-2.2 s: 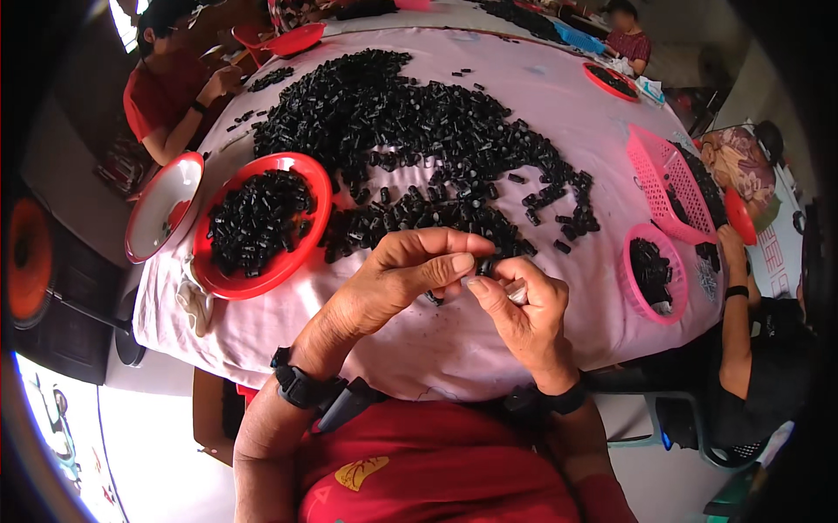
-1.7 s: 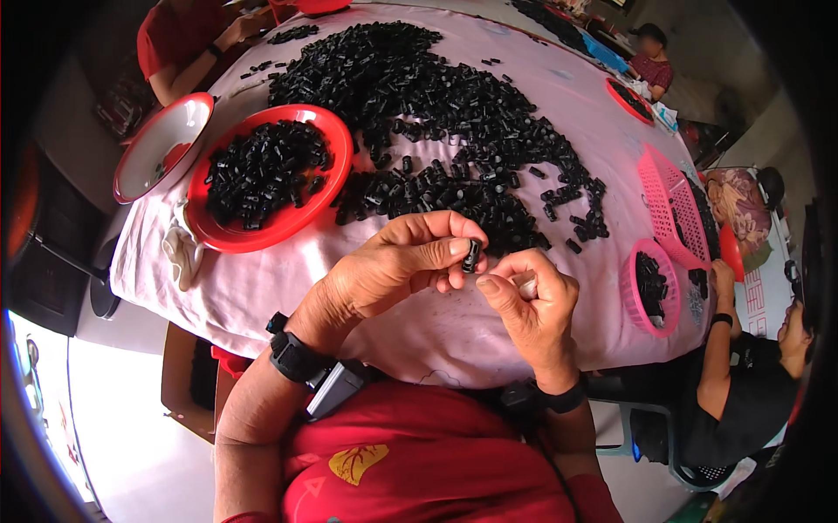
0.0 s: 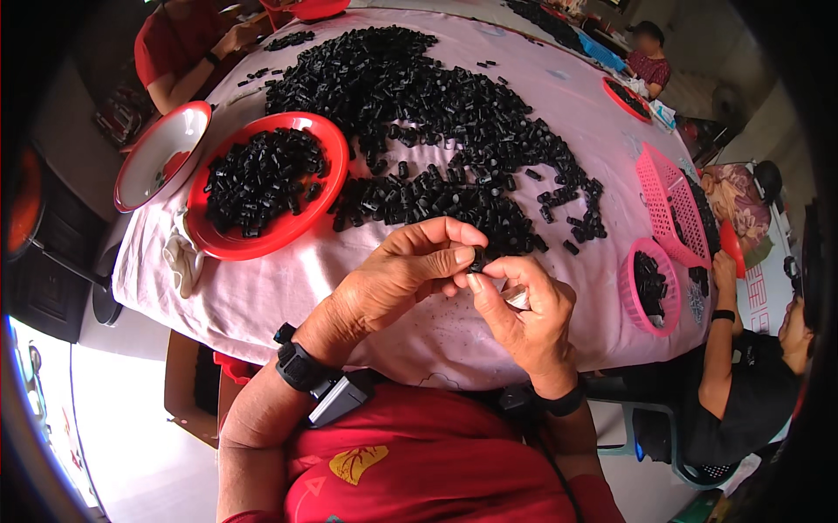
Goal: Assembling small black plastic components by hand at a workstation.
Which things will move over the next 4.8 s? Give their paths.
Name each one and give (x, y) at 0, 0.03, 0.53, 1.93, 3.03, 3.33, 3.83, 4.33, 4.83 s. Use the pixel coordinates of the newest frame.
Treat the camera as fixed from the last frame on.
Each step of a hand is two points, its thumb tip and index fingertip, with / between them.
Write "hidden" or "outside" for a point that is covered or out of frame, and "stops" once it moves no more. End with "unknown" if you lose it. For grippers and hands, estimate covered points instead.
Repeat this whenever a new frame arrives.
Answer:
small blade with white wrapped handle: (516, 297) (516, 297) (529, 293) (536, 298) (507, 287) (502, 291) (517, 296) (540, 298) (540, 301)
small black plastic component: (475, 259) (476, 259) (479, 260) (482, 286) (480, 281) (481, 280) (485, 278) (488, 267) (484, 270)
left hand: (463, 250)/(479, 245) (462, 250)/(478, 245) (458, 245)/(478, 249) (469, 274)/(488, 266) (468, 269)/(490, 267) (468, 269)/(491, 267) (471, 269)/(484, 266) (468, 258)/(483, 251) (470, 266)/(490, 248)
right hand: (475, 284)/(494, 269) (475, 284)/(493, 269) (488, 277)/(500, 261) (495, 276)/(495, 263) (462, 303)/(497, 287) (458, 304)/(494, 291) (474, 294)/(487, 266) (494, 279)/(502, 264) (482, 291)/(508, 265)

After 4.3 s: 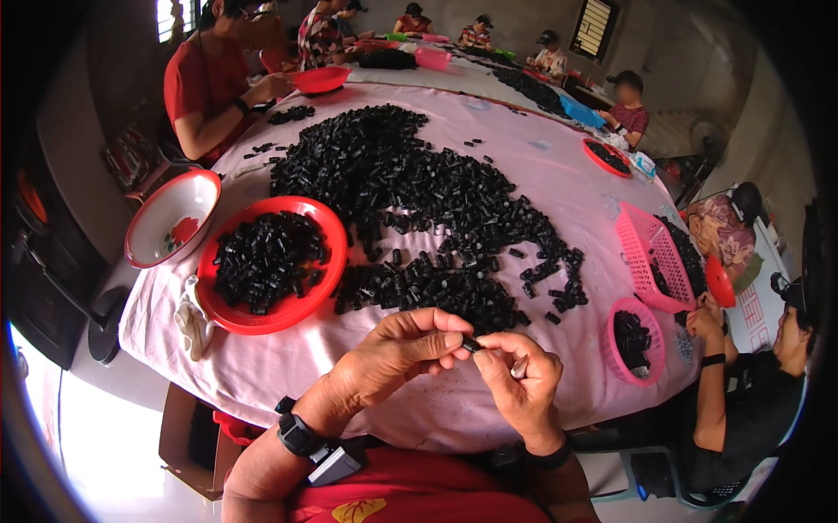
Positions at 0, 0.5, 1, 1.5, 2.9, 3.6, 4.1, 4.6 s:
small blade with white wrapped handle: (519, 369) (519, 371) (519, 372) (523, 361) (501, 350) (494, 349) (509, 359) (500, 363)
small black plastic component: hidden hidden hidden hidden hidden (447, 331) (472, 336) (463, 345)
left hand: (454, 339)/(467, 331) (455, 346)/(473, 329) (456, 341)/(471, 332) (460, 347)/(477, 343) (399, 318)/(398, 290) (444, 327)/(453, 329) (462, 336)/(473, 324) (456, 336)/(469, 335)
right hand: (478, 355)/(484, 341) (467, 366)/(489, 343) (481, 356)/(487, 336) (487, 342)/(489, 328) (500, 332)/(491, 321) (459, 353)/(474, 336) (471, 353)/(486, 336) (454, 369)/(481, 354)

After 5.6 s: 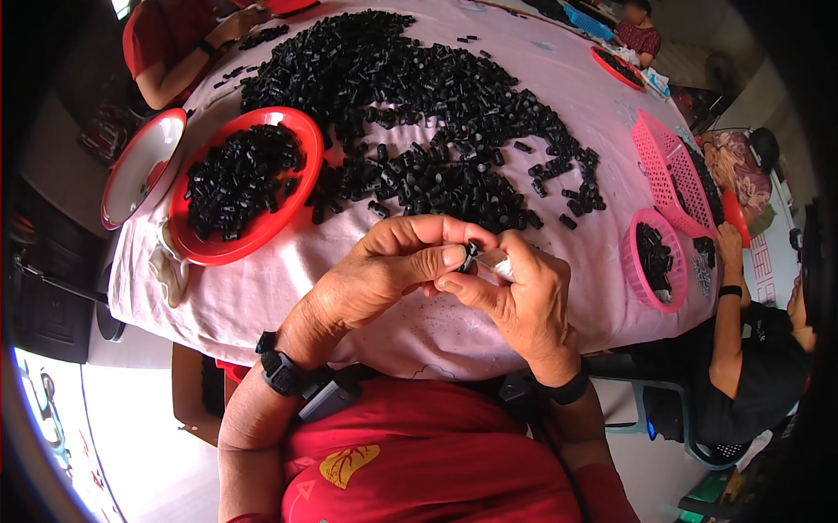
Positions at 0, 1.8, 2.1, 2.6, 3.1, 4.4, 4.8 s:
small blade with white wrapped handle: (496, 264) (521, 268) (513, 276) (503, 263) (493, 265) (527, 253) (528, 254)
small black plastic component: (467, 256) (469, 235) (465, 240) (464, 256) (465, 256) (470, 243) (474, 247)
left hand: (462, 249)/(487, 240) (449, 230)/(468, 228) (451, 236)/(470, 232) (458, 250)/(479, 246) (458, 249)/(481, 244) (465, 245)/(471, 234) (458, 237)/(470, 234)
right hand: (442, 282)/(495, 267) (476, 261)/(487, 239) (465, 268)/(483, 250) (446, 284)/(494, 262) (443, 282)/(492, 267) (488, 243)/(489, 256) (490, 241)/(490, 255)

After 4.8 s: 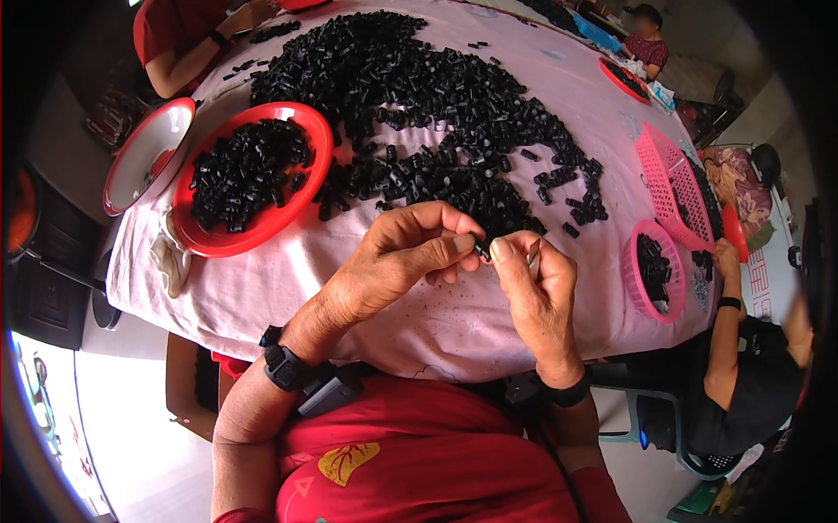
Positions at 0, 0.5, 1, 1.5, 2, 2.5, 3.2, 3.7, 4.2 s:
small blade with white wrapped handle: (533, 259) (532, 267) (524, 262) (494, 231) (492, 229) (494, 234) stops
left hand: (466, 240)/(477, 237) (468, 252)/(478, 228) (445, 234)/(450, 202) (156, 219)/(159, 183) (257, 261)/(263, 232) (271, 285)/(275, 259) (284, 287)/(292, 264) (306, 271)/(315, 248) (332, 244)/(341, 224)
right hand: (497, 245)/(495, 259) (495, 251)/(495, 247) (494, 249)/(498, 243) (481, 234)/(489, 235) (481, 232)/(492, 233) (478, 234)/(486, 236) stops

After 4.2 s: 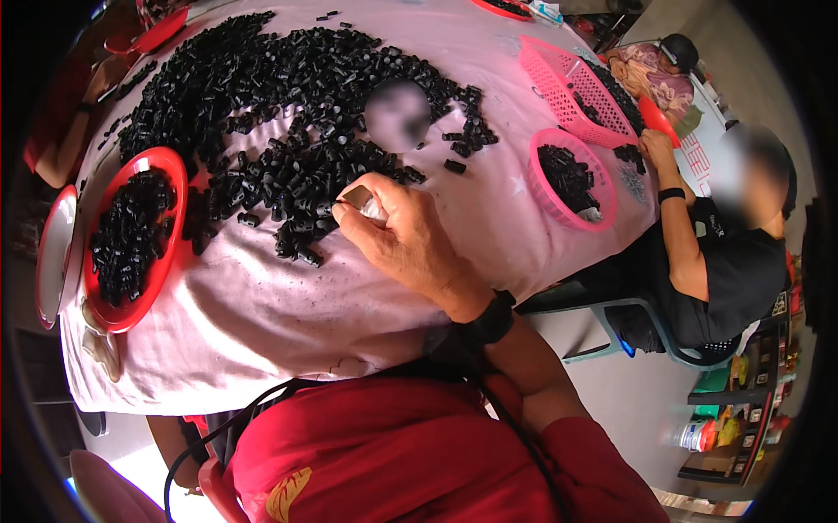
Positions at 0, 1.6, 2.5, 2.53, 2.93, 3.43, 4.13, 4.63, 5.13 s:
small blade with white wrapped handle: (365, 203) (390, 236) (366, 239) (367, 239) (379, 240) (389, 235) (390, 241) (397, 242) (372, 242)
small black plastic component: hidden (334, 228) (323, 245) (324, 245) (325, 230) (329, 229) (327, 235) (329, 240) (329, 249)
left hand: (175, 290)/(185, 263) (311, 241)/(331, 224) (302, 250)/(326, 231) (303, 250)/(327, 231) (306, 237)/(325, 217) (307, 235)/(320, 221) (309, 238)/(325, 222) (313, 238)/(333, 224) (309, 245)/(332, 228)
right hand: (340, 214)/(353, 200) (335, 238)/(328, 210) (316, 280)/(347, 239) (315, 280)/(348, 239) (322, 258)/(352, 236) (338, 242)/(346, 238) (335, 244)/(345, 246) (336, 238)/(356, 245) (317, 284)/(358, 249)

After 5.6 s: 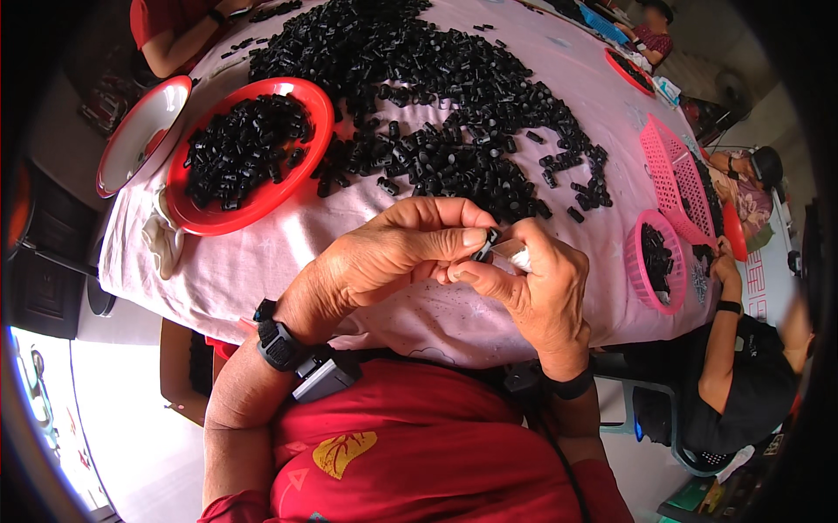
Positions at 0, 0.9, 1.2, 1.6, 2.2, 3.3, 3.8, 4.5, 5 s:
small blade with white wrapped handle: (515, 254) (517, 253) (532, 256) (545, 263) (519, 251) (502, 249) (511, 248) stops
small black plastic component: (484, 245) (485, 241) (480, 243) (491, 221) (481, 236) stops
left hand: (473, 238)/(491, 230) (475, 231)/(492, 227) (470, 232)/(489, 228) (467, 215)/(487, 210) (478, 228)/(494, 226) stops
right hand: (453, 272)/(507, 252) (457, 269)/(511, 253) (467, 268)/(512, 236) (496, 242)/(504, 219) (462, 262)/(502, 246) (454, 262)/(504, 245) (457, 263)/(510, 248) (452, 266)/(513, 251) (456, 263)/(516, 251)

